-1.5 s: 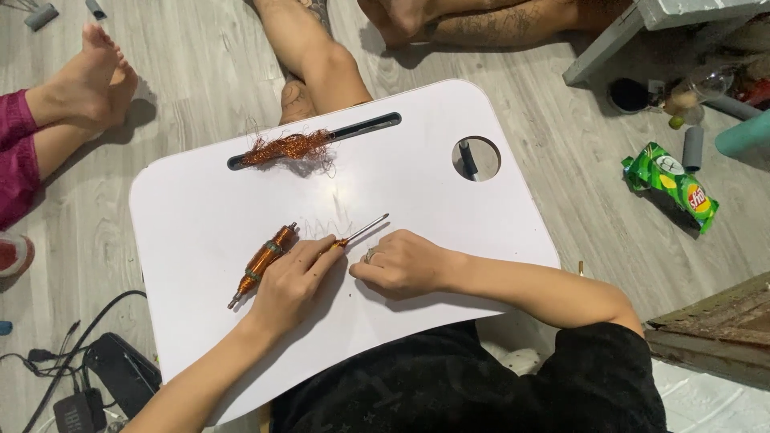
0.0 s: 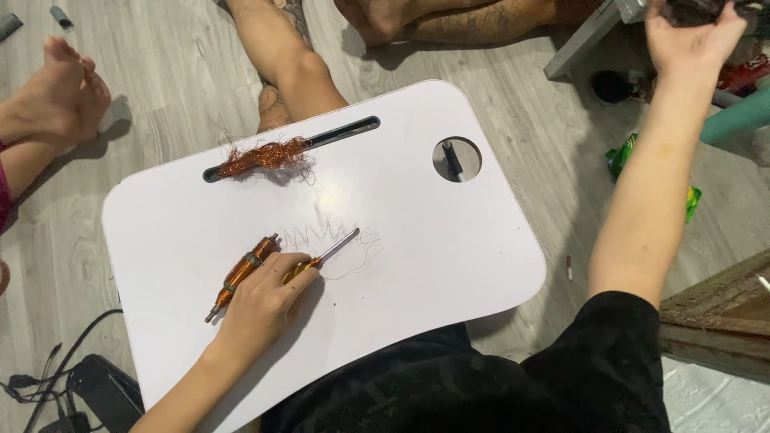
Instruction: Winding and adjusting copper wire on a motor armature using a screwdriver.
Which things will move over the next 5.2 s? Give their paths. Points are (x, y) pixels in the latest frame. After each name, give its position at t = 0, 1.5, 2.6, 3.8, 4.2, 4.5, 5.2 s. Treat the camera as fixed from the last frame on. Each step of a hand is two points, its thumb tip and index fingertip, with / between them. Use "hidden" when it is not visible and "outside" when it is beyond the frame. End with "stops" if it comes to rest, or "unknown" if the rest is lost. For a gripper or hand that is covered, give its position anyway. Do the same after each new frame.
yellow and red handled screwdriver: (315, 263) (308, 263) (279, 266) (264, 253) (292, 271) (315, 295) (314, 297)
thin crinkled copper wire strand: (334, 238) (334, 238) (334, 238) (333, 239) (333, 231) (342, 219) (348, 216)
left hand: (303, 284)/(313, 271) (302, 275)/(311, 270) (281, 274)/(286, 272) (265, 258)/(272, 246) (292, 276)/(295, 262) (319, 308)/(320, 281) (319, 308)/(316, 289)

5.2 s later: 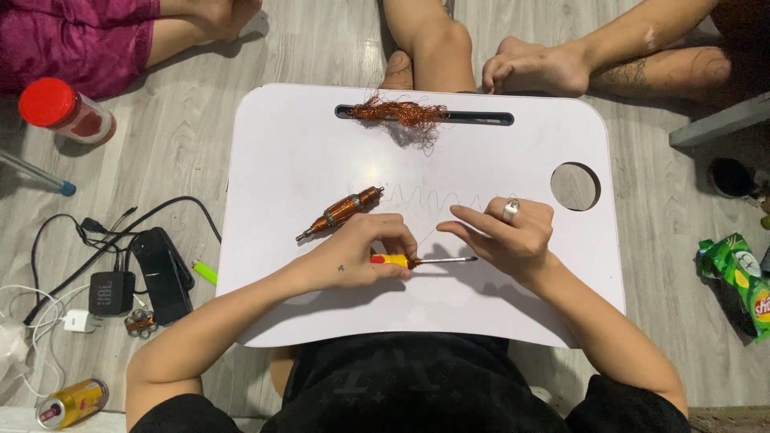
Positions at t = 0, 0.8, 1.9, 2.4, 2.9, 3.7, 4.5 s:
yellow and red handled screwdriver: (408, 262) (414, 298) (389, 234) (414, 276) (391, 200) (408, 244) (383, 193)
thin crinkled copper wire strand: (448, 202) (445, 194) (430, 184) (444, 186) (442, 195) (439, 216) (423, 217)
left hand: (409, 275)/(413, 256) (408, 307)/(424, 243) (388, 248)/(391, 221) (414, 291)/(430, 246) (394, 212)/(386, 207) (410, 257)/(407, 245) (388, 207)/(383, 198)
right hand: (448, 215)/(463, 218) (444, 217)/(442, 221) (425, 231)/(435, 239) (447, 210)/(453, 216) (438, 231)/(437, 236) (442, 228)/(455, 231) (439, 231)/(431, 232)

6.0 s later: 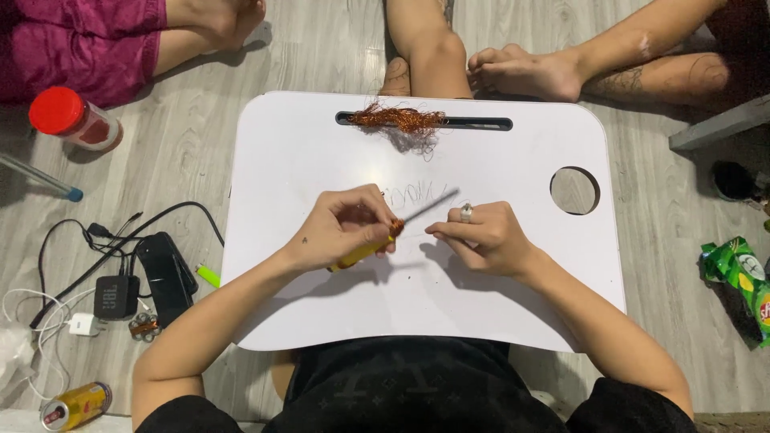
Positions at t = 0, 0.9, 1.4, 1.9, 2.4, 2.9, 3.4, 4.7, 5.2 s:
yellow and red handled screwdriver: (392, 230) (409, 242) (399, 209) (419, 262) (412, 265) (400, 224) (411, 257) (423, 291) (409, 271)
thin crinkled copper wire strand: (421, 195) (440, 193) (440, 212) (435, 198) (436, 212) (450, 214) (429, 221) (430, 204) (437, 209)
left hand: (390, 232)/(391, 223) (407, 258)/(409, 245) (404, 227)/(405, 218) (415, 269)/(423, 216) (412, 278)/(421, 255) (398, 232)/(403, 230) (402, 261)/(409, 222) (416, 297)/(418, 293) (403, 279)/(405, 273)
right hand: (436, 229)/(436, 235) (450, 231)/(450, 230) (448, 228)/(441, 229) (436, 232)/(443, 234) (438, 230)/(466, 231) (476, 213)/(466, 220) (447, 221)/(435, 221) (439, 234)/(438, 237) (441, 248)/(443, 249)

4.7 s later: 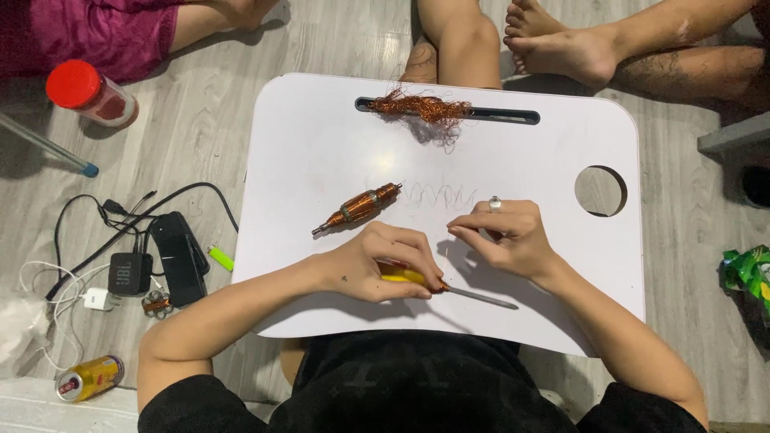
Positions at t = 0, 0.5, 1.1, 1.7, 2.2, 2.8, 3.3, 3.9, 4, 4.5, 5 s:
yellow and red handled screwdriver: (438, 285) (423, 264) (300, 215) (452, 282) (441, 269) (413, 184) (443, 278) (433, 238) (433, 226) (415, 191) (437, 275)
thin crinkled copper wire strand: (448, 196) (455, 202) (379, 228) (449, 196) (465, 195) (473, 191) (463, 187) (469, 187) (469, 184) (449, 208) (452, 201)
left hand: (431, 291)/(432, 287) (417, 272)/(420, 266) (309, 238)/(306, 233) (441, 297)/(451, 276) (434, 287)/(451, 228) (404, 206)/(407, 194) (431, 297)/(453, 232) (430, 255)/(436, 241) (430, 240)/(434, 227) (408, 192)/(414, 181) (437, 277)/(445, 227)
right hand: (456, 228)/(454, 231) (457, 243)/(459, 243) (408, 252)/(378, 238) (477, 216)/(458, 209) (481, 194)/(506, 204) (498, 214)/(477, 217) (480, 198)/(483, 202) (486, 198)/(510, 212) (492, 191)/(517, 209) (461, 211)/(457, 214) (459, 217)/(463, 219)

